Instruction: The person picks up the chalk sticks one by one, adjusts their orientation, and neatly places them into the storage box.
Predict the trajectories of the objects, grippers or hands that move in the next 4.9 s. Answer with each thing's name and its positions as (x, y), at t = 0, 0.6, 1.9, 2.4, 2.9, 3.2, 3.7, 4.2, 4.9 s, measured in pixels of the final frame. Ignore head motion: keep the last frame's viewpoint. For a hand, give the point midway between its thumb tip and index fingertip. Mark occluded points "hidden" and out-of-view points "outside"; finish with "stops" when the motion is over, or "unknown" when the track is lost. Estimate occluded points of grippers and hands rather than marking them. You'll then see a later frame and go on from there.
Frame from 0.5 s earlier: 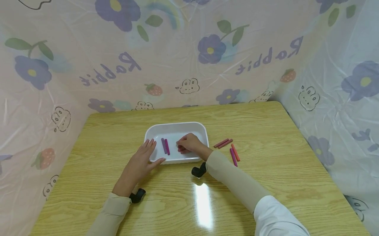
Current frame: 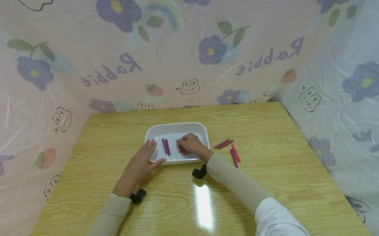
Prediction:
right hand: (178, 144) (179, 137) (230, 131) (240, 141) (239, 151) stops

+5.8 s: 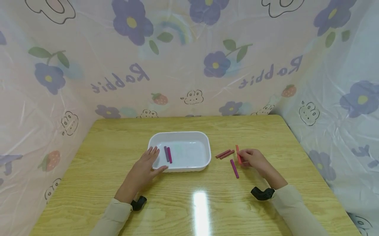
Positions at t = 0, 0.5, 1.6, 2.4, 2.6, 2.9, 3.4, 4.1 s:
orange-red chalk stick: (239, 154) (236, 152) (218, 146) (203, 143) (199, 143) (195, 143) (190, 144) (184, 148)
right hand: (241, 154) (238, 151) (220, 146) (204, 144) (201, 144) (196, 145) (190, 145) (184, 148)

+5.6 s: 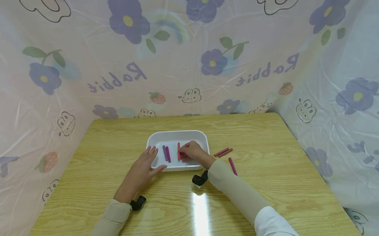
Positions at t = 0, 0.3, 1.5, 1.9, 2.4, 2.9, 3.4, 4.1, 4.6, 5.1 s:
right hand: (179, 152) (180, 153) (180, 153) (180, 153) (180, 152) (180, 145) (182, 139) (193, 138) (205, 140) (217, 144)

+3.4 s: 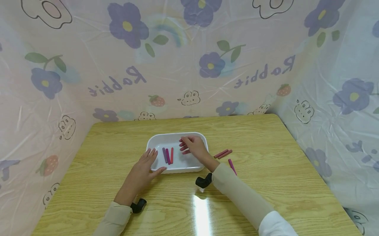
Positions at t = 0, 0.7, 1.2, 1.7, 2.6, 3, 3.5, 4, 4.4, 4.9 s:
right hand: (182, 140) (192, 139) (204, 141) (216, 146) (234, 160) (234, 166) (232, 167) (231, 166) stops

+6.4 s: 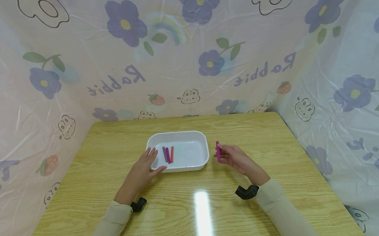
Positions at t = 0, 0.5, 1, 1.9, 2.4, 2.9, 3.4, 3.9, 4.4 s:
magenta chalk stick: (219, 151) (215, 149) (210, 146) (199, 145) (195, 144) (190, 145) (186, 148) (185, 150) (183, 153)
right hand: (219, 148) (217, 145) (211, 143) (199, 144) (196, 142) (191, 143) (186, 146) (184, 149) (182, 151)

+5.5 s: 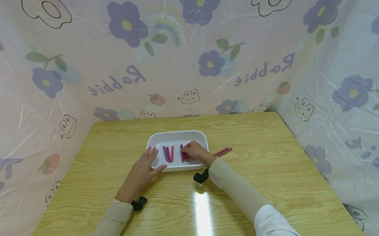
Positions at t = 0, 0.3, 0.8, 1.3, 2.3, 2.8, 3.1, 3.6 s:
right hand: (182, 152) (182, 152) (182, 152) (182, 153) (182, 153) (183, 152) (181, 149) (182, 143)

